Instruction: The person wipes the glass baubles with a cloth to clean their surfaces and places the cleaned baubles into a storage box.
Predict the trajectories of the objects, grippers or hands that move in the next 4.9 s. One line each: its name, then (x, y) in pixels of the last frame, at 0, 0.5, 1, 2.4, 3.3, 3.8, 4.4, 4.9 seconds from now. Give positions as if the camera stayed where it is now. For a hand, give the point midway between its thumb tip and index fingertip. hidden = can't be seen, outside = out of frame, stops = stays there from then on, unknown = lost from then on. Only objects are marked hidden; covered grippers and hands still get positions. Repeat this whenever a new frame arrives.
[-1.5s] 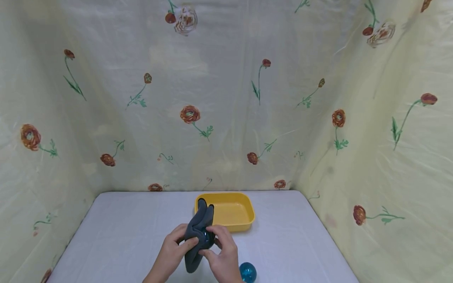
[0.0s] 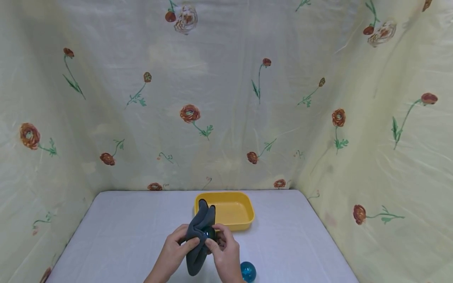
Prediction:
dark gray cloth: (197, 233) (199, 234) (200, 235) (196, 232) (196, 233) (193, 232) (187, 232) (184, 232)
blue glass bauble: (209, 235) (210, 238) (210, 239) (207, 237) (207, 239) (203, 237) (201, 227) (208, 216)
left hand: (212, 225) (212, 225) (213, 225) (210, 223) (211, 224) (207, 222) (200, 221) (195, 220)
right hand: (219, 223) (221, 222) (222, 221) (214, 226) (212, 230) (210, 227) (211, 219) (217, 211)

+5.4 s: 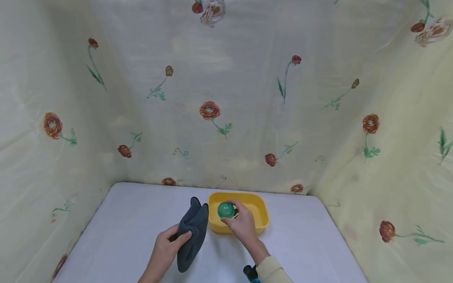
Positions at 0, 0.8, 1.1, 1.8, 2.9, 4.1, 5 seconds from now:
dark gray cloth: (193, 233) (183, 233) (182, 235) (182, 238) (190, 237) (194, 236) (196, 238)
blue glass bauble: (226, 211) (226, 214) (226, 214) (226, 216) (232, 220) stops
left hand: (204, 221) (194, 220) (193, 221) (193, 223) (201, 222) (206, 222) (207, 225)
right hand: (233, 206) (232, 207) (232, 209) (233, 210) (238, 204) (247, 214) (253, 234)

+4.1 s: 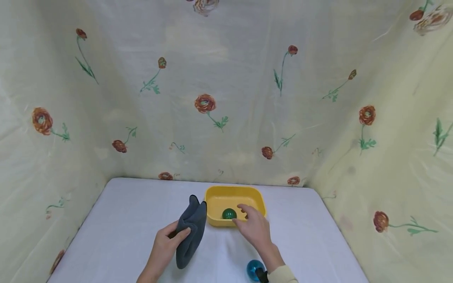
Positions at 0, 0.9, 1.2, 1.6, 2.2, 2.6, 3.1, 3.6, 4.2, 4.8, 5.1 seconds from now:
dark gray cloth: (191, 230) (193, 232) (194, 234) (196, 234) (198, 235) (200, 235) (201, 237) (200, 238) (199, 238) (200, 236) (200, 234)
blue glass bauble: (255, 270) (255, 270) (255, 270) (255, 270) (255, 270) (256, 269) (257, 271) (257, 270) (253, 260) (246, 239) (234, 231)
right hand: (243, 208) (249, 227) (254, 235) (260, 242) (258, 254) (258, 259) (259, 261) (259, 260) (256, 250) (249, 231) (237, 225)

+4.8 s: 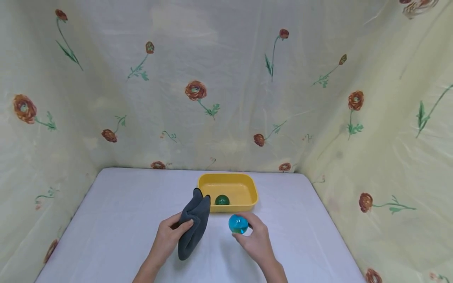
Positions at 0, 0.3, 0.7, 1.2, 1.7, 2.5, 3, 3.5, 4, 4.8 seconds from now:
dark gray cloth: (194, 222) (194, 221) (192, 220) (185, 224) (183, 224) (186, 212) stops
blue glass bauble: (239, 224) (227, 217) (207, 216) (195, 222) (193, 224) (197, 214) stops
left hand: (205, 209) (204, 208) (203, 208) (197, 209) (196, 212) (202, 207) (204, 210) (205, 209) (205, 205) (202, 205)
right hand: (241, 216) (230, 211) (214, 211) (202, 218) (202, 218) (207, 209) (211, 206) (212, 204) (212, 202) (206, 209)

